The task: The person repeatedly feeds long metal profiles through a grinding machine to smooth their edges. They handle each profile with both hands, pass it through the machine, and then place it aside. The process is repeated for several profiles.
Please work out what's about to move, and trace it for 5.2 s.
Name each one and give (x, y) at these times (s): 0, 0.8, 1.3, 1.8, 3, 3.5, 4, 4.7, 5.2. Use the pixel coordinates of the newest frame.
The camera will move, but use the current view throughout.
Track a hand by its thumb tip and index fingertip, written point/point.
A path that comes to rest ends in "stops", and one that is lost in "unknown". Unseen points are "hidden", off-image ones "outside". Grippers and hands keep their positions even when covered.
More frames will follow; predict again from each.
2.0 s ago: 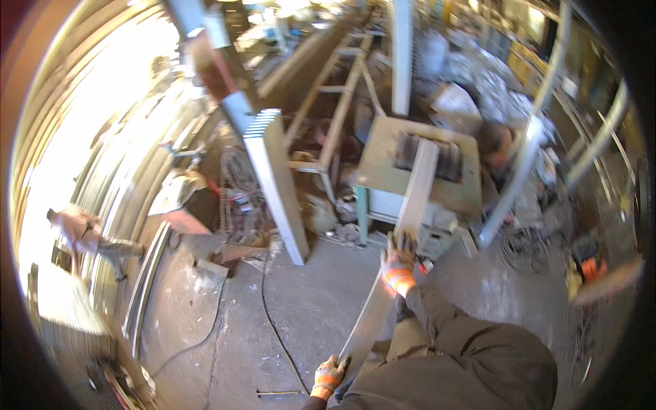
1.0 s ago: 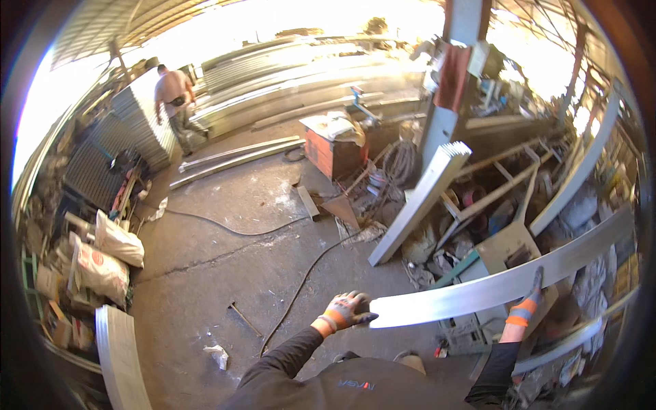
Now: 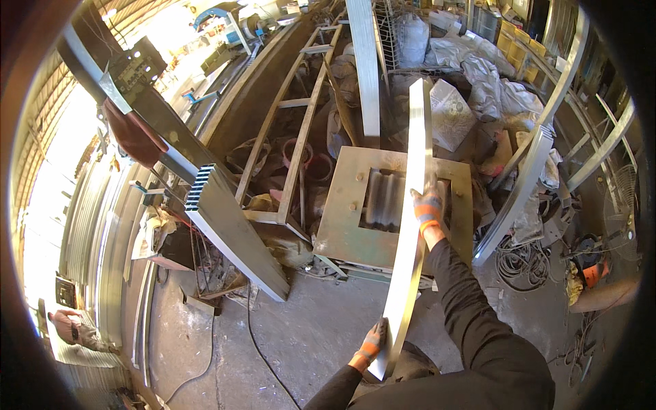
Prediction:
long silver metal profile pair: (412, 236) (398, 290) (365, 364) (383, 320) (379, 320) (364, 351) (402, 264) (396, 295) (368, 368)
left hand: (382, 324)/(384, 319) (365, 360)/(376, 372) outside (352, 409)/(336, 407) (349, 409)/(336, 404) outside (371, 334)/(369, 331) (365, 358)/(367, 355) outside
right hand: (410, 189)/(433, 172) (399, 247)/(412, 221) (357, 356)/(377, 338) (376, 279)/(401, 256) (376, 292)/(390, 271) (353, 345)/(367, 326) (397, 213)/(403, 196) (398, 235)/(403, 220) (362, 335)/(373, 318)

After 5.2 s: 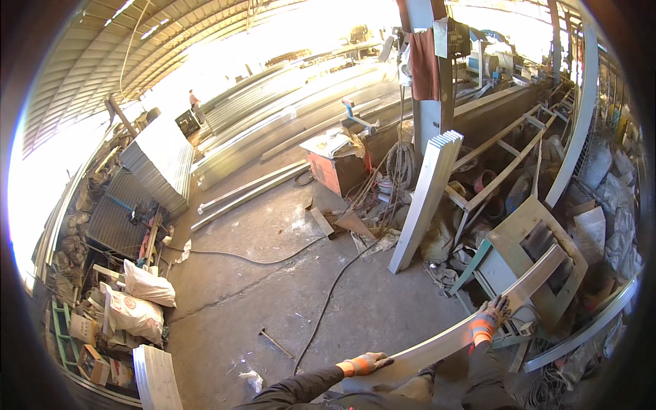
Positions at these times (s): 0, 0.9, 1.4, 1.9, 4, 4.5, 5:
long silver metal profile pair: (476, 327) (526, 281) (549, 267) (512, 304) (443, 346) (509, 295) (550, 266)
left hand: (391, 360)/(388, 360) (454, 334)/(441, 333) (517, 300)/(501, 305) (458, 345)/(440, 345) (327, 385)/(327, 380) (442, 333)/(430, 337) (518, 293)/(507, 302)
right hand: (488, 302)/(501, 296) (535, 272)/(541, 268) (559, 240)/(567, 236) (526, 276)/(539, 269) (454, 339)/(470, 338) (523, 270)/(538, 268) (561, 236)/(568, 234)

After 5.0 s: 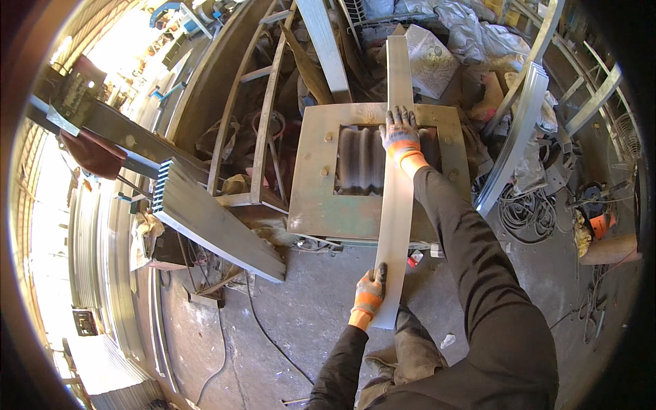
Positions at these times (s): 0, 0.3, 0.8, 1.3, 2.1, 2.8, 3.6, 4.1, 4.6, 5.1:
long silver metal profile pair: (399, 184) (393, 225) (366, 337) (354, 349) (399, 182) (385, 301) (355, 376) (352, 382) (315, 400) (155, 326)
left hand: (383, 267)/(381, 278) (371, 319)/(369, 325) (343, 402)/(340, 402) outside (397, 274)/(388, 279) (371, 382)/(364, 379) outside outside outside (188, 363)/(133, 337)
right hand: (381, 128)/(391, 112) (380, 177)/(389, 157) (354, 309)/(365, 288) (350, 335)/(361, 313) (380, 137)/(391, 120) (371, 272)/(382, 249) (341, 386)/(369, 362) (358, 391)/(345, 385) (316, 407)/(315, 396) (237, 377)/(231, 357)

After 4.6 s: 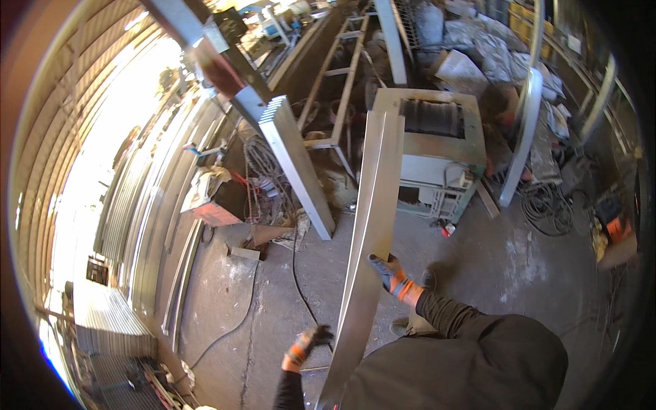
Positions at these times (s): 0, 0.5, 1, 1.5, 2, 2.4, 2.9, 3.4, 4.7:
long silver metal profile pair: (369, 251) (267, 104) (255, 102) (253, 138) (271, 141) (281, 140) (278, 139) (274, 141) (341, 148)
left hand: (318, 329)/(327, 327) (291, 163)/(246, 145) (261, 141)/(236, 138) (284, 166)/(264, 166) (295, 166)/(275, 167) (288, 153)/(273, 151) (286, 151)/(269, 152) (286, 152)/(269, 151) (493, 222)/(497, 215)
right hand: (369, 257)/(368, 252) (298, 234)/(304, 209) (300, 206)/(299, 187) (454, 252)/(468, 248) (403, 293)/(418, 291) (416, 290)/(429, 289) (421, 300)/(430, 300) (406, 284)/(418, 284) (488, 293)/(493, 303)

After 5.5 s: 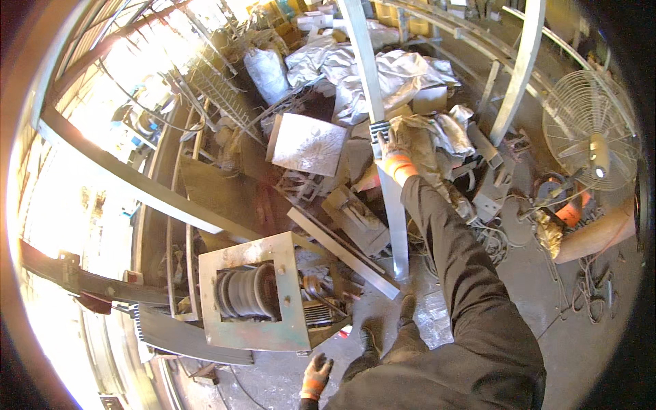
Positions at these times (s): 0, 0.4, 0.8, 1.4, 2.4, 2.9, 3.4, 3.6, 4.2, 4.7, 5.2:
long silver metal profile pair: (394, 205) (397, 206) (390, 323) (230, 367) (271, 336) (267, 312) (286, 278) (293, 274) (282, 328) (280, 364) (292, 315)
left hand: (332, 361)/(324, 354) (362, 375)/(350, 366) (372, 409)/(341, 389) outside outside outside (242, 371)/(232, 366) (248, 371)/(238, 366) outside outside outside
right hand: (377, 159)/(380, 130) (393, 207)/(394, 190) outside outside (219, 404)/(217, 396) (213, 353)/(216, 343) (225, 261)/(224, 245) (231, 262)/(230, 246) (229, 356)/(226, 345) (235, 403)/(230, 394) (230, 327)/(225, 313)

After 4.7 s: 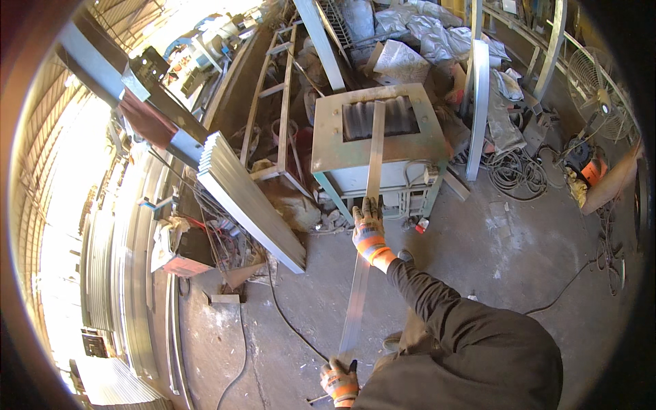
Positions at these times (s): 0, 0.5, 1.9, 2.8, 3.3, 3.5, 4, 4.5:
long silver metal profile pair: (367, 236) (384, 155) (382, 253) (385, 125) (382, 140) (383, 174) (376, 252) (374, 199)
left hand: (354, 364)/(333, 361) (370, 246)/(378, 252) (364, 352)/(380, 356) (390, 178)/(386, 177) (386, 240)/(389, 223) (386, 280)/(386, 269) (373, 363)/(360, 364) (361, 312)/(362, 313)
right hand: (356, 225)/(356, 205) (373, 126)/(371, 112) (370, 231)/(370, 217) (368, 93)/(373, 86) (369, 120)/(371, 109) (370, 152)/(373, 137) (363, 243)/(376, 216) (377, 194)/(374, 188)

